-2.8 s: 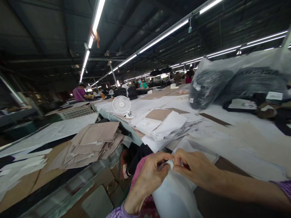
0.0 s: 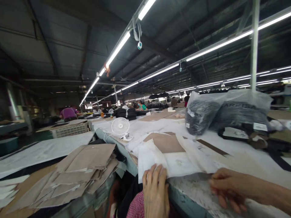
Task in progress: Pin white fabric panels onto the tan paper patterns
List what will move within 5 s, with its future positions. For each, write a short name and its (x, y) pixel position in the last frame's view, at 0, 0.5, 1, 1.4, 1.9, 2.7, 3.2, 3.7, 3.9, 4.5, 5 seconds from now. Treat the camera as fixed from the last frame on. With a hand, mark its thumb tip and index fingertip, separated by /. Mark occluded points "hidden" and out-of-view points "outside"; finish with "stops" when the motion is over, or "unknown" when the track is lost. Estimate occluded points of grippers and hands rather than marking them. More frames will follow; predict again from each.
tan panel with white fabric lining: (175, 156) (172, 158) (175, 161) (177, 163) (178, 163) (179, 162) (180, 162) (178, 161) (178, 161) (178, 162) (179, 163)
left hand: (160, 182)/(166, 170) (200, 173)/(205, 171) (211, 191)/(206, 181) (212, 193)/(217, 194) (220, 191)/(221, 195) (220, 188)/(220, 188) (221, 187)/(221, 192) (221, 188)/(221, 193) (221, 187)/(221, 193) (223, 188)/(224, 194) (213, 195)/(212, 192)
right hand: (205, 177)/(212, 186) (218, 176)/(211, 167) (224, 188)/(228, 197) (236, 185)/(233, 185) (235, 196)/(233, 196) (238, 195)/(238, 197) (244, 189)/(243, 190) (238, 192)/(238, 194) (239, 193)/(237, 193) (237, 190)/(236, 183) (237, 199)/(239, 197)

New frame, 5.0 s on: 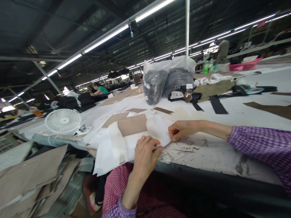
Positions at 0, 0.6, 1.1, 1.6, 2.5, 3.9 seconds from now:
tan panel with white fabric lining: (135, 136) (134, 137) (133, 136) (134, 137) (132, 139) (143, 136)
right hand: (173, 142)/(175, 139) (171, 142)/(175, 140) (170, 144)/(175, 141) (168, 144)/(173, 140) (157, 143)/(171, 139) (171, 145)/(172, 141)

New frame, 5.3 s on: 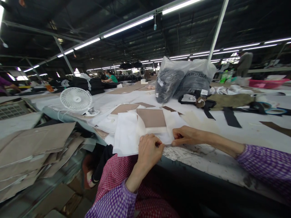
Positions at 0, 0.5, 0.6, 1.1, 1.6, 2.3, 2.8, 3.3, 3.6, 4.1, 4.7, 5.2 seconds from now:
left hand: (161, 144)/(162, 147) (160, 144)/(161, 147) (160, 144)/(161, 147) (162, 145)/(164, 141) (166, 149)/(163, 151) (161, 144)/(162, 148) (163, 143)/(164, 146) (155, 141)/(157, 140) (160, 153)/(159, 150) (158, 147)/(158, 151) (156, 144)/(157, 148) (154, 144)/(155, 148)
right hand: (172, 144)/(180, 140) (168, 144)/(177, 140) (175, 140)/(181, 138) (173, 143)/(176, 143) (172, 145)/(175, 142) (171, 144)/(174, 142) (177, 138)/(178, 134) (165, 139)/(169, 140) (168, 146)/(169, 140) (165, 144)/(168, 140) stops

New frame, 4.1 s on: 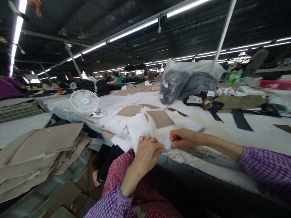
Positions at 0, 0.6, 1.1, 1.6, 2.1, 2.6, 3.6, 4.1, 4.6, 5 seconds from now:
tan panel with white fabric lining: (161, 128) (162, 128) (160, 129) (160, 129) (162, 127) (167, 126) (166, 127) (164, 126) stops
left hand: (164, 149)/(165, 153) (162, 146)/(164, 150) (160, 146)/(161, 149) (161, 146)/(162, 150) (167, 143)/(169, 147) (169, 148)/(163, 145) (165, 145)/(164, 149) (164, 146)/(164, 149) (156, 144)/(158, 140) (159, 146)/(158, 150)
right hand: (171, 146)/(174, 142) (173, 145)/(176, 143) (171, 145)/(175, 142) (172, 146)/(174, 141) (176, 132)/(179, 131) (172, 145)/(174, 143) (169, 146)/(174, 140) (173, 131)/(175, 128) (168, 145)/(168, 140) (166, 143)/(167, 141)

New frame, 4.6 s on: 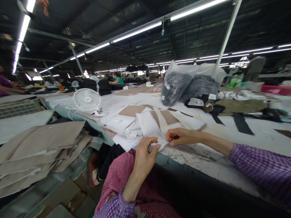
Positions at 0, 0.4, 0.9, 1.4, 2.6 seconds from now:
left hand: (158, 144)/(159, 141) (160, 146)/(160, 150) (157, 146)/(158, 150) (156, 149)/(156, 153) (138, 147)/(141, 149)
right hand: (170, 145)/(170, 141) (168, 144)/(169, 141) (162, 147)/(168, 142) (162, 147)/(167, 142) (159, 145)/(166, 143)

